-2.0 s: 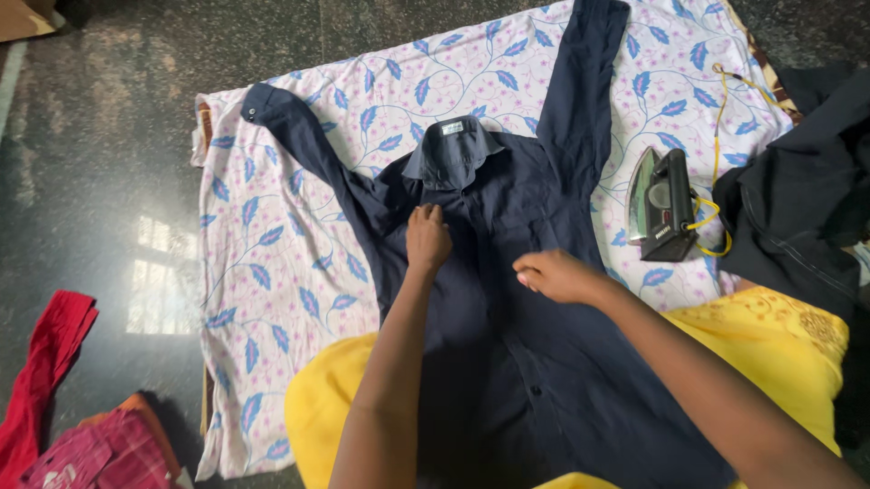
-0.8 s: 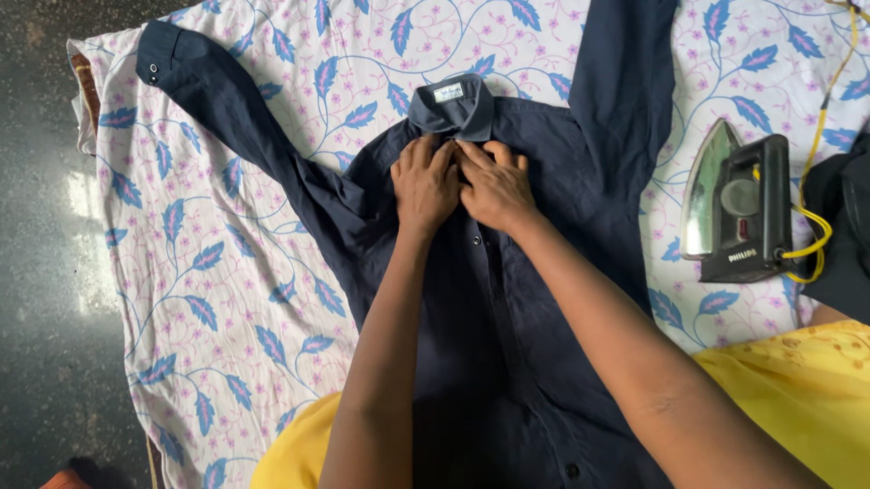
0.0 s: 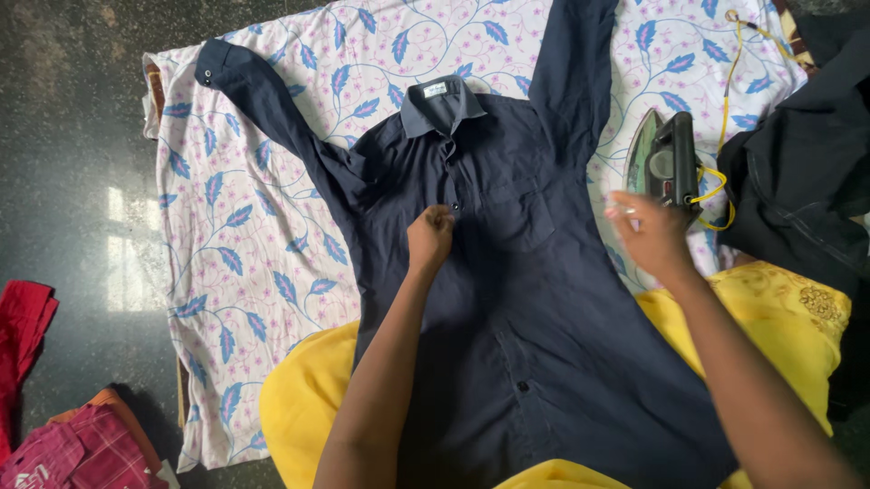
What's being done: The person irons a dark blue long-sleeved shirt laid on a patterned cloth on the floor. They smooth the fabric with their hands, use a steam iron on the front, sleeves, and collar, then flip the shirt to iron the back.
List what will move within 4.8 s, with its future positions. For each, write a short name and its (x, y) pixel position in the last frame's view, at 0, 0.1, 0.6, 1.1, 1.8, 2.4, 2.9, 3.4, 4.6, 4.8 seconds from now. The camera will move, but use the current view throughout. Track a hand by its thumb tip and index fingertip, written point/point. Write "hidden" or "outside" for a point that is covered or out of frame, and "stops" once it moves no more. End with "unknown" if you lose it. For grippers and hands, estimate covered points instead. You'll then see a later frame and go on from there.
black and silver iron with yellow cord: (663, 168) (663, 168) (664, 174) (674, 172) (547, 243) (543, 241) (514, 198) (511, 256) (538, 251) (534, 214)
left hand: (451, 213)/(447, 207) (454, 215)/(448, 207) (460, 210)/(441, 209) (458, 204)/(448, 206) (461, 193)/(453, 192) (447, 196)/(437, 191) (470, 239)/(455, 211) (449, 269)/(437, 243) stops
right hand: (610, 212)/(615, 196) (646, 195)/(658, 180) (666, 172)/(687, 160) (685, 174)/(696, 155) (558, 255)/(568, 220) (548, 243)/(561, 200) (509, 181)/(530, 165) (506, 243)/(527, 230) (533, 233)/(557, 224) (527, 192)/(552, 184)

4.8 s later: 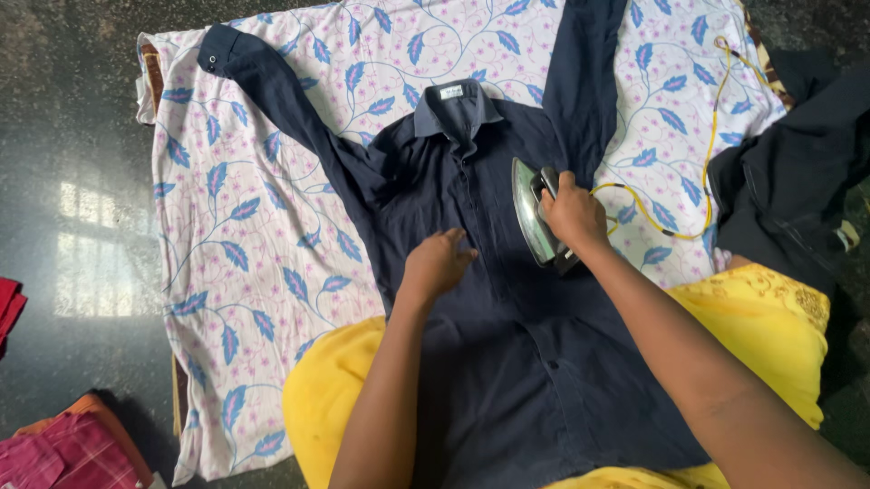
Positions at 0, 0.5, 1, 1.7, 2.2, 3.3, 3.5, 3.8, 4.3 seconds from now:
black and silver iron with yellow cord: (544, 215) (526, 148) (555, 237) (579, 205) (537, 265) (495, 167) (505, 185) (526, 242) (520, 190)
right hand: (543, 191)/(565, 186) (522, 122)/(543, 119) (550, 222)/(566, 203) (581, 185)/(604, 175) (534, 262)/(551, 240) (481, 145)/(506, 147) (490, 162)/(517, 154) (515, 227)/(541, 219) (511, 171)/(536, 169)

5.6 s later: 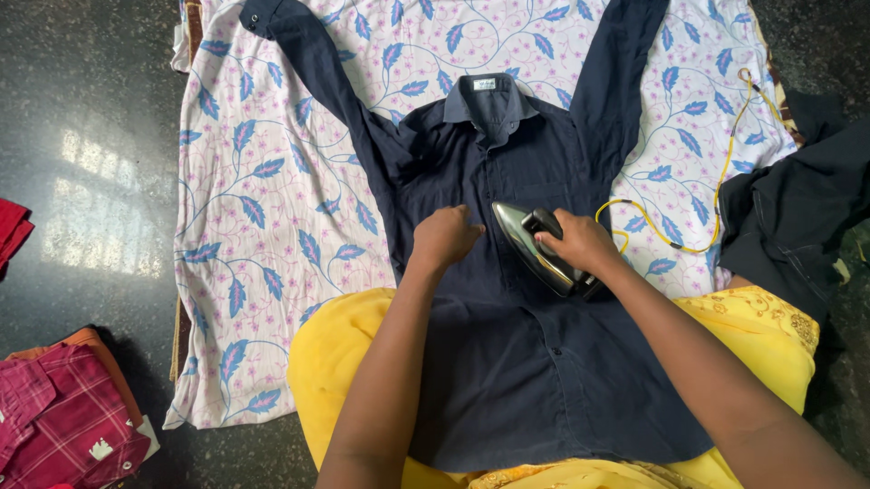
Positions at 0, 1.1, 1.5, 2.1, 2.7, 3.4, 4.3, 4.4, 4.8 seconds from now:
dark blue long-sleeved shirt: (508, 249) (505, 256) (502, 260) (501, 253) (500, 265) (509, 247) (506, 239) (500, 238) (506, 242)
black and silver iron with yellow cord: (542, 247) (530, 222) (528, 219) (527, 214) (526, 213) (530, 222) (458, 221) (454, 214) (449, 173)
left hand: (482, 228)/(467, 215) (358, 130)/(353, 123) (393, 134)/(382, 128) (380, 94)/(375, 98) (352, 137)/(336, 141) (348, 167)/(351, 163) (375, 158)/(361, 157) (375, 149)/(362, 146) (399, 161)/(384, 154)
right hand: (536, 235)/(555, 225) (525, 212)/(549, 213) (524, 210)/(548, 209) (522, 208)/(549, 209) (519, 206)/(544, 205) (522, 212)/(539, 204) (445, 212)/(472, 208) (443, 208)/(463, 208) (437, 159)/(463, 161)

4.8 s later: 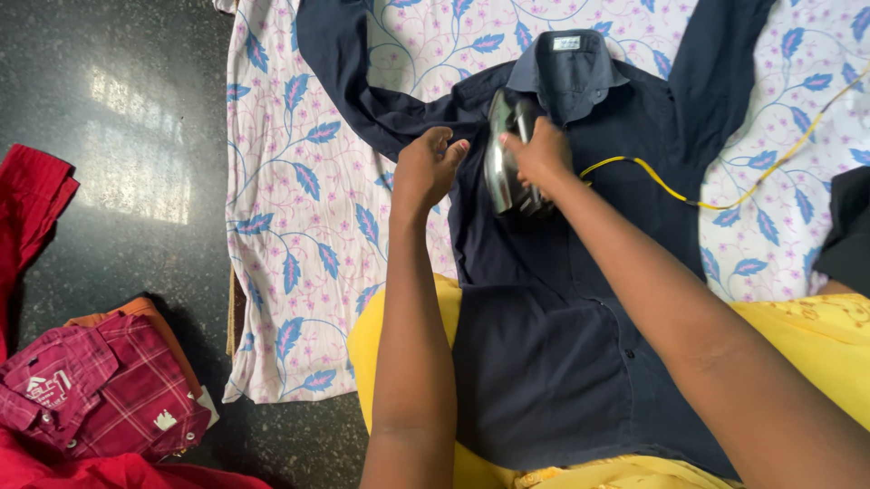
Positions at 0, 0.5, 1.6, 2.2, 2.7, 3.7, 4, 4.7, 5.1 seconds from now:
dark blue long-sleeved shirt: (574, 239) (573, 245) (567, 250) (567, 240) (570, 238) (555, 241) (559, 235) (561, 245) (563, 241)
black and silver iron with yellow cord: (517, 156) (483, 238) (510, 209) (523, 226) (523, 226) (506, 218) (509, 150) (494, 186) (487, 199)
left hand: (466, 141)/(446, 130) (459, 141)/(442, 132) (457, 140)/(440, 131) (460, 139)/(447, 133) (462, 128)/(452, 122) (457, 132)/(445, 125) (458, 134)/(444, 126) (448, 137)/(435, 129) (451, 138)/(439, 128)
right hand: (501, 137)/(530, 140) (469, 226)/(494, 222) (496, 194)/(520, 193) (473, 104)/(473, 83) (460, 76)/(455, 74) (506, 222)/(501, 183) (508, 134)/(506, 102) (494, 173)/(500, 124) (485, 184)/(495, 136)

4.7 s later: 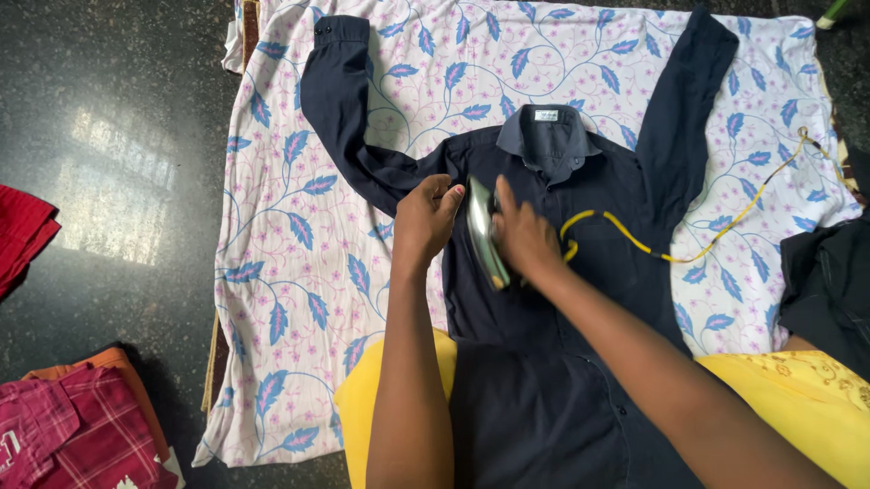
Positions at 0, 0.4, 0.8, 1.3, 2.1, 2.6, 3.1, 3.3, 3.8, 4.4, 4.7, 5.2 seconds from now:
black and silver iron with yellow cord: (495, 234) (488, 246) (479, 152) (503, 240) (499, 161) (490, 287) (491, 188) (491, 171) (581, 304) (532, 263) (532, 263) (614, 288)
right hand: (494, 222)/(503, 177) (486, 231)/(499, 188) (474, 130)/(489, 91) (500, 228)/(517, 184) (496, 135)/(521, 111) (481, 274)/(503, 239) (481, 165)/(505, 148) (483, 148)/(505, 138) (582, 300)/(584, 271) (529, 258)/(544, 239) (526, 256)/(540, 236) (612, 276)/(631, 268)

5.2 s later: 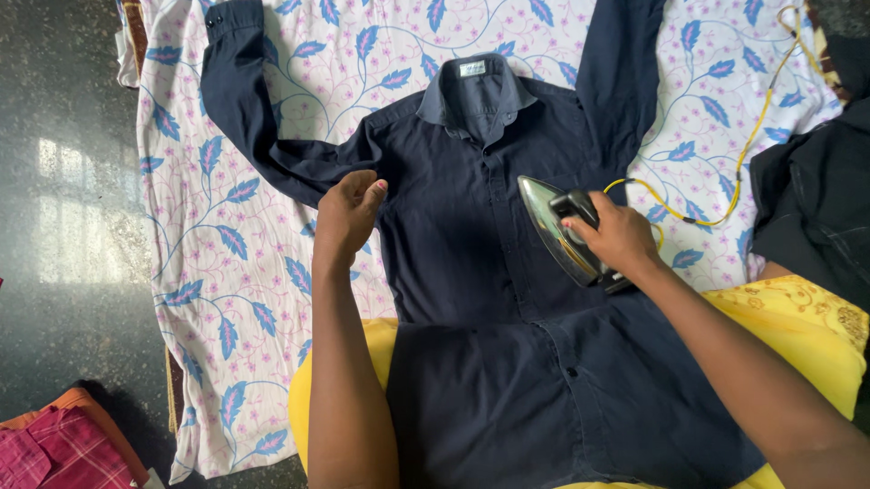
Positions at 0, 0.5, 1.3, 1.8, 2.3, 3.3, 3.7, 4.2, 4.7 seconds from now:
dark blue long-sleeved shirt: (511, 258) (515, 251) (505, 265) (507, 259) (513, 282) stops
black and silver iron with yellow cord: (570, 232) (504, 185) (551, 238) (526, 144) (545, 239) (556, 190) (588, 272) (561, 170) (550, 175)
left hand: (383, 180)/(371, 174) (388, 173)/(377, 166) (381, 192)/(370, 183) (380, 184)/(368, 176) (440, 219)/(424, 204) (478, 253)/(463, 228) (521, 267)/(503, 223) (537, 257)/(510, 222) (540, 256)/(518, 223)
right hand: (564, 220)/(585, 206) (494, 174)/(511, 152) (545, 221)/(575, 213) (515, 102)/(540, 104) (539, 221)/(566, 211) (548, 167)/(573, 156) (585, 265)/(605, 249) (558, 145)/(577, 144) (536, 156)/(559, 145)

